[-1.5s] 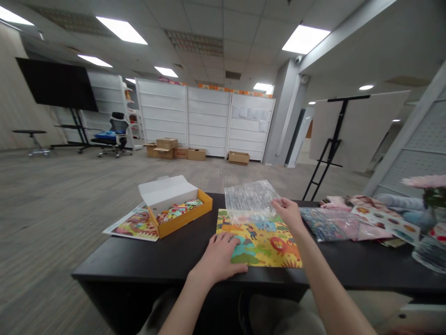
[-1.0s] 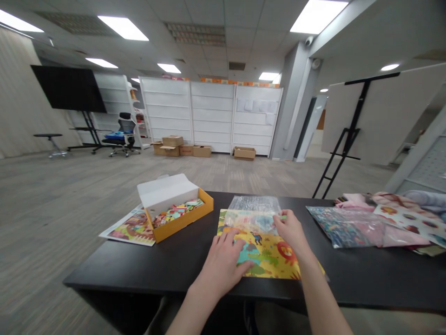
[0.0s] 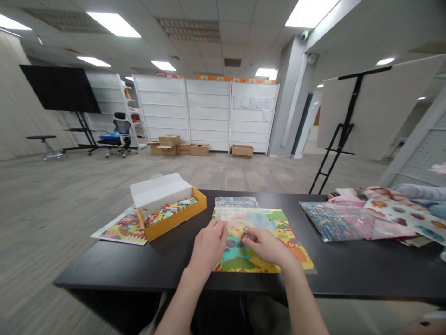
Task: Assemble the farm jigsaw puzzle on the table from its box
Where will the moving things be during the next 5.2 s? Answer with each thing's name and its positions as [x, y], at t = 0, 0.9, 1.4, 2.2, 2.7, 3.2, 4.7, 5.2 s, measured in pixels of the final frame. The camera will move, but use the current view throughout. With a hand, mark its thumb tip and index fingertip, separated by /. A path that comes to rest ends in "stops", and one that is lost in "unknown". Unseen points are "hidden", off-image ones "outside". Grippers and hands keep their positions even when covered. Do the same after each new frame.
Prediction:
teal and green jigsaw pieces: [232, 258] [221, 259] [223, 256] [223, 257] [222, 257] [235, 257] [235, 257] [235, 252]
left hand: [224, 228]/[227, 228] [215, 270]/[217, 250] [215, 261]/[219, 247] [221, 271]/[228, 250] [220, 269]/[227, 246] [239, 275]/[245, 251] [234, 271]/[233, 255] [234, 259]/[234, 254]
right hand: [243, 240]/[241, 242] [237, 246]/[235, 247] [235, 258]/[234, 247] [234, 268]/[230, 247] [235, 268]/[230, 246] [247, 249]/[244, 246] [247, 261]/[243, 250] [247, 263]/[243, 251]

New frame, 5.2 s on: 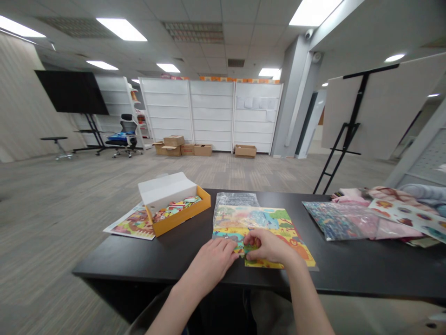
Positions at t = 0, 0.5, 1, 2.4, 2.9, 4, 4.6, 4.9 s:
teal and green jigsaw pieces: [238, 248] [237, 246] [235, 238] [244, 238] [242, 224] hidden hidden hidden
left hand: [237, 255]/[237, 250] [235, 250]/[235, 250] [230, 245]/[237, 242] [233, 238]/[233, 223] [233, 241]/[239, 225] [255, 266]/[252, 255] [254, 268]/[255, 249] [255, 265]/[256, 250]
right hand: [250, 259]/[246, 247] [243, 248]/[238, 245] [244, 230]/[241, 236] [250, 234]/[250, 233] [246, 222]/[245, 216] [268, 259]/[265, 247] [261, 254]/[260, 244] [260, 262]/[258, 246]

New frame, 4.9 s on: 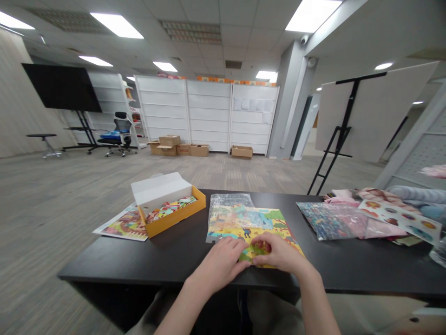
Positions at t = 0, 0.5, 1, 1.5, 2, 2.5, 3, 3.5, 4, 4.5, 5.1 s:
green and yellow jigsaw piece: [247, 254] [247, 255] [246, 255] [246, 255] [247, 250] hidden hidden hidden [252, 250] [238, 250] [231, 256]
left hand: [249, 265]/[250, 250] [246, 263]/[249, 251] [247, 267]/[249, 252] [246, 263]/[248, 254] [244, 256]/[249, 252] [240, 252]/[250, 247] [240, 252]/[249, 249] [242, 255]/[247, 251] [245, 253]/[247, 245] [245, 255]/[242, 241] [240, 264]/[238, 246]
right hand: [253, 262]/[252, 246] [255, 270]/[250, 246] [253, 267]/[250, 248] [251, 262]/[249, 248] [249, 254]/[249, 252] [249, 248]/[247, 250] [249, 248]/[247, 249] [250, 258]/[247, 249] [250, 264]/[248, 250] [260, 244]/[257, 240] [256, 243]/[256, 237]

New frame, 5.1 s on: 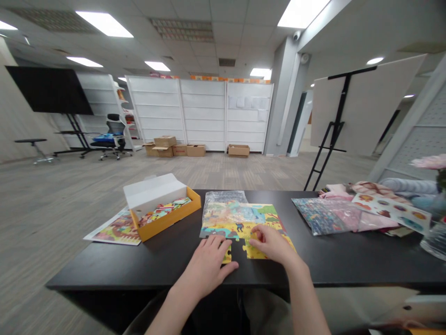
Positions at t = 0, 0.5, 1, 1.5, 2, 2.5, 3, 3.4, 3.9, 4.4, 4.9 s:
green and yellow jigsaw piece: [226, 256] [220, 256] [214, 257] [214, 257] hidden hidden hidden hidden hidden hidden hidden
yellow jigsaw piece with green bush: [255, 251] [255, 251] [255, 251] [257, 242] [249, 243] [222, 253] [219, 255] stops
left hand: [236, 264]/[234, 245] [244, 264]/[235, 248] [261, 256]/[253, 244] [259, 248]/[255, 242] [253, 256]/[249, 233] [228, 264]/[226, 244] [272, 260]/[271, 246] [279, 256]/[278, 246] [278, 257]/[276, 244] [275, 258]/[268, 248] [272, 254]/[266, 246]
right hand: [252, 241]/[252, 235] [257, 233]/[254, 232] [265, 233]/[262, 238] [262, 236]/[261, 239] [259, 236]/[260, 237] [280, 235]/[281, 240] [290, 235]/[289, 239] [289, 235]/[288, 240] [283, 236]/[281, 233] [291, 235]/[289, 231] [278, 234]/[269, 232]

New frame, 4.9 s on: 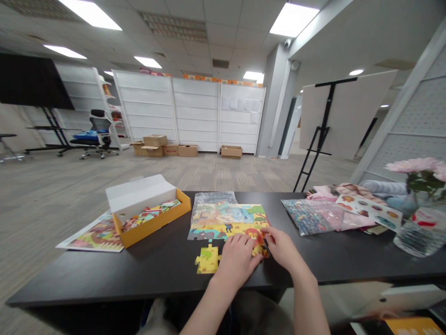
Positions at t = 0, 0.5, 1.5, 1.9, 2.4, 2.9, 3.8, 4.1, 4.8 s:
yellow jigsaw piece with orange lion mane: [259, 248] [258, 245] [220, 256] [204, 262] [205, 261] [219, 258] [223, 241] [212, 227] hidden
yellow and orange corner jigsaw piece: hidden hidden [281, 248] [278, 247] [273, 251] [231, 252] [229, 237] [216, 225] hidden
left hand: [261, 256]/[255, 248] [258, 246]/[257, 245] [216, 267]/[223, 244] [202, 274]/[207, 248] [208, 273]/[209, 250] [222, 270]/[225, 238] [213, 241]/[212, 218] [214, 249]/[214, 218] [215, 249]/[215, 238]
right hand: [267, 235]/[258, 234] [266, 234]/[260, 231] [237, 246]/[235, 241] [278, 246]/[280, 239] [273, 256]/[277, 246] [233, 243]/[242, 238] [232, 232]/[232, 232] [217, 225]/[218, 222] [268, 227]/[273, 226]

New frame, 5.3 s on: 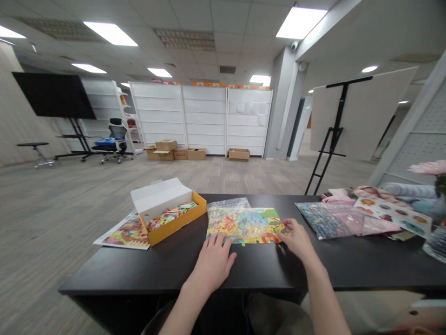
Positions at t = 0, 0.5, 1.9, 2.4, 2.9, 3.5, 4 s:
clear plastic bag: [231, 218] [229, 223] stops
orange edge jigsaw piece: [285, 232] [278, 245] hidden hidden hidden hidden hidden
red-orange and yellow jigsaw piece: [270, 238] [270, 238] [270, 240] [270, 241] [283, 239] [240, 236] hidden
left hand: [233, 253]/[233, 244] [237, 252]/[240, 233] [235, 256]/[237, 236] [237, 256]/[236, 236] [238, 251]/[236, 234] [240, 245]/[239, 223] [230, 252]/[233, 233]
right hand: [281, 233]/[282, 225] [274, 234]/[273, 236] [273, 234]/[271, 229] [274, 235]/[271, 230] [285, 229]/[285, 226] [242, 239]/[240, 224] [272, 240]/[270, 242]

